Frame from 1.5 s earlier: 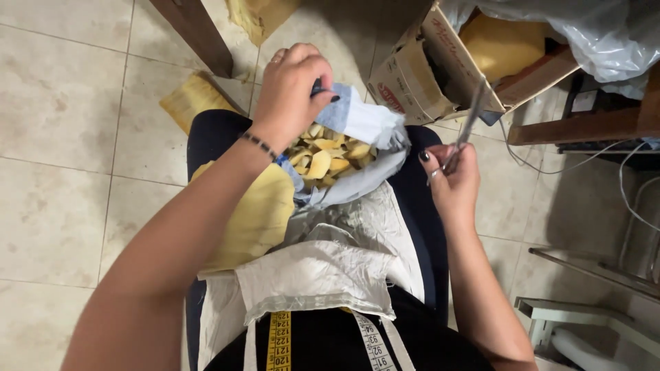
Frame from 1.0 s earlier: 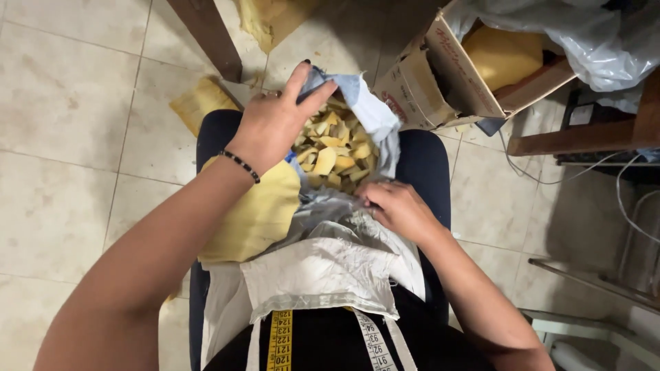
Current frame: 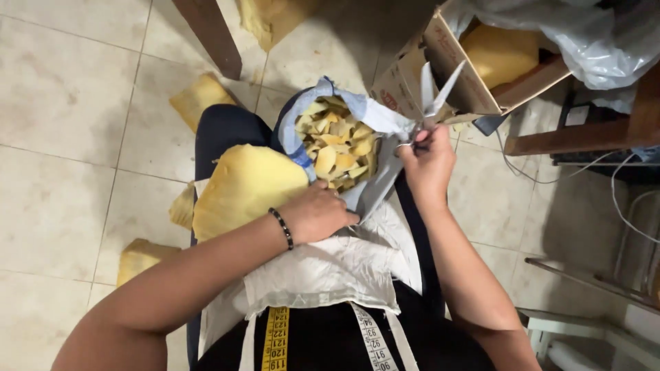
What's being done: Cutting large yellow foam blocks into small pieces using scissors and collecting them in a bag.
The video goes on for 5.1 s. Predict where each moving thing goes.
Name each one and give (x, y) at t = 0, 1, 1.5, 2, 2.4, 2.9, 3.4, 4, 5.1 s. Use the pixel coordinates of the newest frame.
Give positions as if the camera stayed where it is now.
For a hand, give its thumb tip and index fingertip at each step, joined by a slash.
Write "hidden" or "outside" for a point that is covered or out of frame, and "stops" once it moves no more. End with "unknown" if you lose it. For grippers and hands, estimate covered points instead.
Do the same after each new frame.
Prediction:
metal scissors: (426, 117) (452, 206) (402, 207) (411, 171) (384, 169) (394, 224) (369, 211) (366, 211) (361, 212)
large rounded yellow foam block: (247, 190) (221, 234) (283, 168) (330, 194) (339, 221) (300, 195) (308, 189) (313, 196) (292, 212)
left hand: (339, 224)/(341, 225) (214, 235)/(201, 201) (264, 181)/(242, 151) (303, 224)/(279, 173) (318, 231)/(316, 180) (273, 212)/(262, 165) (294, 196)/(280, 162) (298, 195)/(284, 163) (319, 209)/(313, 168)
right hand: (407, 146)/(421, 138) (487, 263)/(422, 245) (392, 253)/(377, 214) (369, 216)/(380, 177) (374, 202)/(354, 192) (380, 269)/(385, 223) (363, 251)/(374, 236) (358, 246)/(372, 230) (355, 252)/(373, 232)

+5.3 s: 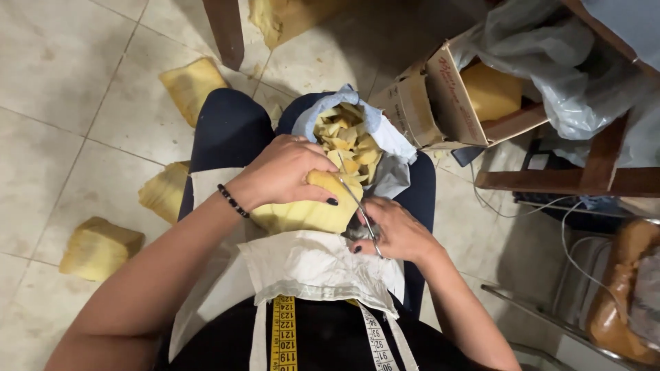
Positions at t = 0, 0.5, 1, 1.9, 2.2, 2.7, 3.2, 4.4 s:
metal scissors: (363, 212) (367, 198) (360, 208) (353, 204) (355, 205) (355, 202) (369, 203) (379, 206)
large rounded yellow foam block: (309, 204) (304, 196) (303, 200) (303, 202) (303, 201) (305, 203) (307, 209) (332, 211)
left hand: (330, 198)/(333, 176) (328, 180)/(331, 154) (320, 181)/(315, 173) (322, 186)/(325, 170) (324, 186)/(322, 164) (321, 186)/(324, 165) (325, 196)/(333, 174) (347, 197)/(353, 177)
right hand: (347, 251)/(362, 223) (359, 232)/(375, 229) (348, 248)/(366, 210) (342, 235)/(362, 212) (349, 238)/(366, 228) (349, 236)/(369, 218) (365, 247)/(378, 207) (376, 252)/(391, 207)

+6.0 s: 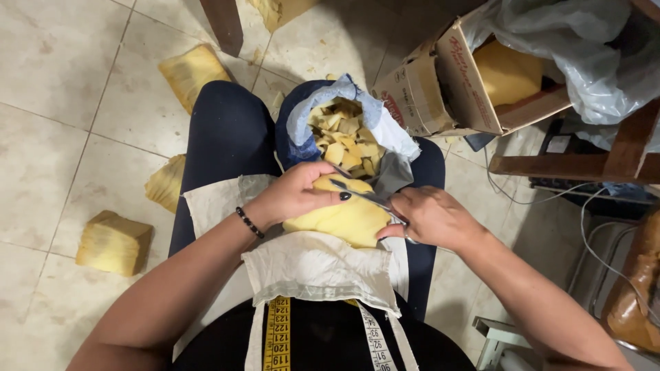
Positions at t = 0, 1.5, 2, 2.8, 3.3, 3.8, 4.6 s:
metal scissors: (379, 203) (450, 208) (469, 219) (414, 195) (396, 216) (363, 211) (371, 212)
large rounded yellow foam block: (338, 211) (384, 206) (418, 205) (364, 189) (320, 210) (311, 208) (320, 208)
right hand: (380, 240)/(402, 215) (407, 235)/(408, 204) (427, 231)/(431, 205) (361, 222)/(364, 193) (374, 258)/(381, 216) (352, 261)/(373, 225) (357, 253)/(373, 233)

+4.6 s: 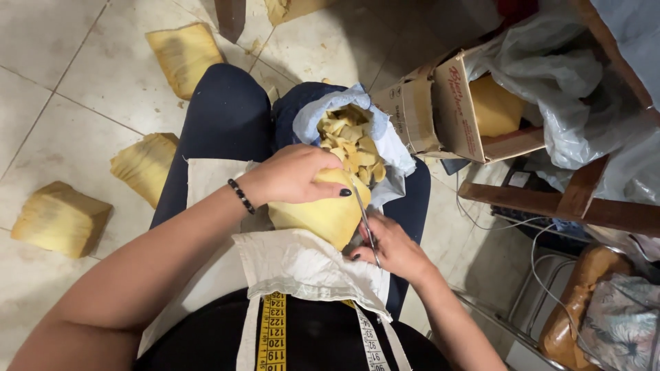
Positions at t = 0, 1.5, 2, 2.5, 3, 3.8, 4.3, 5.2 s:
metal scissors: (365, 218) (364, 204) (382, 220) (359, 213) (362, 214) (370, 220) (363, 214) (374, 229)
large rounded yellow foam block: (320, 208) (316, 205) (316, 209) (317, 214) (321, 213) (326, 220) (327, 221) (325, 208)
left hand: (341, 193)/(341, 178) (341, 192)/(339, 170) (334, 206)/(351, 170) (336, 201)/(338, 184) (341, 200)/(341, 183) (347, 220)/(340, 204) (352, 214)/(340, 198) (343, 201)/(333, 179)
right hand: (348, 257)/(364, 239) (357, 241)/(372, 232) (369, 264)/(384, 226) (352, 254)/(376, 237) (356, 243)/(374, 222) (362, 267)/(378, 228) (351, 254)/(373, 227) (362, 270)/(372, 241)

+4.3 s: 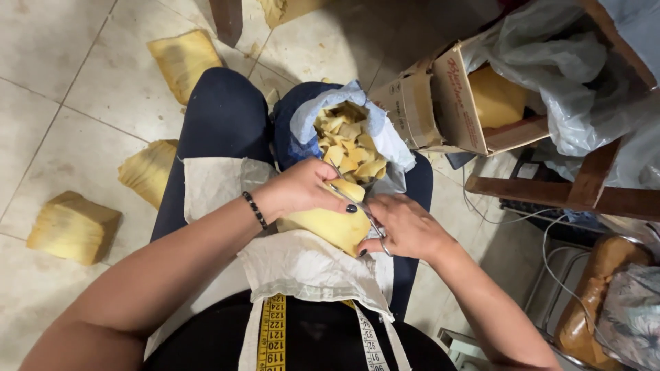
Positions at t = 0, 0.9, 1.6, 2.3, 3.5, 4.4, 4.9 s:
metal scissors: (365, 209) (376, 225) (357, 209) (368, 217) (375, 197) (366, 213) (368, 207)
large rounded yellow foam block: (328, 217) (324, 204) (312, 207) (313, 205) (317, 200) (324, 211) (327, 210)
left hand: (353, 209)/(341, 194) (342, 197)/(332, 175) (338, 199)/(336, 179) (337, 198)/(342, 177) (341, 194)/(326, 165) (347, 202)/(345, 187) (347, 197)/(347, 181)
right hand: (353, 250)/(375, 223) (365, 265)/(375, 236) (344, 243)/(364, 227) (357, 259)/(375, 223) (358, 232)/(371, 215) (355, 248)/(374, 234) (354, 239)/(373, 224)

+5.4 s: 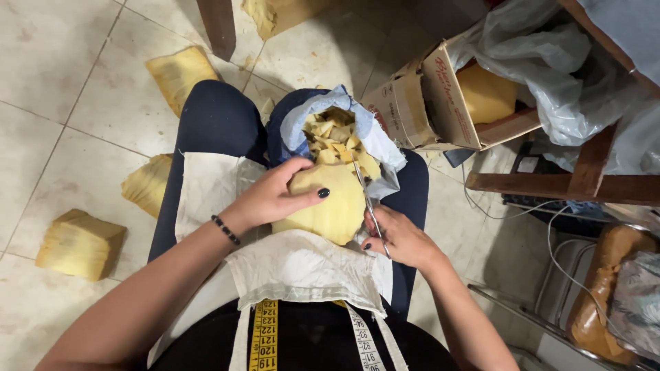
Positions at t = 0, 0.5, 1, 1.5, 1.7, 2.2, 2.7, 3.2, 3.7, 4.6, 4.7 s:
metal scissors: (369, 205) (363, 213) (350, 207) (366, 196) (378, 219) (359, 202) (364, 200) (371, 189) (366, 223) (351, 208) (352, 202)
large rounded yellow foam block: (322, 204) (304, 207) (304, 202) (303, 199) (302, 200) (308, 203) (307, 198) (305, 201) (297, 204) (314, 195) (316, 192)
left hand: (326, 200)/(317, 170) (326, 193)/(322, 167) (320, 182)/(322, 162) (320, 185)/(317, 157) (316, 187)/(317, 161) (337, 190)/(334, 171) (332, 181)/(327, 160) (312, 208)/(316, 165) (316, 202)/(321, 174) (337, 188)/(326, 137) (342, 187)/(334, 121)
right hand: (357, 245)/(371, 230) (347, 252)/(369, 225) (331, 236)/(357, 216) (357, 235)/(372, 227) (365, 245)/(375, 227) (350, 239)/(370, 219) (362, 233)/(380, 226) (350, 228)/(351, 203) (352, 259)/(364, 233) (341, 242)/(357, 226) (343, 238)/(359, 221)

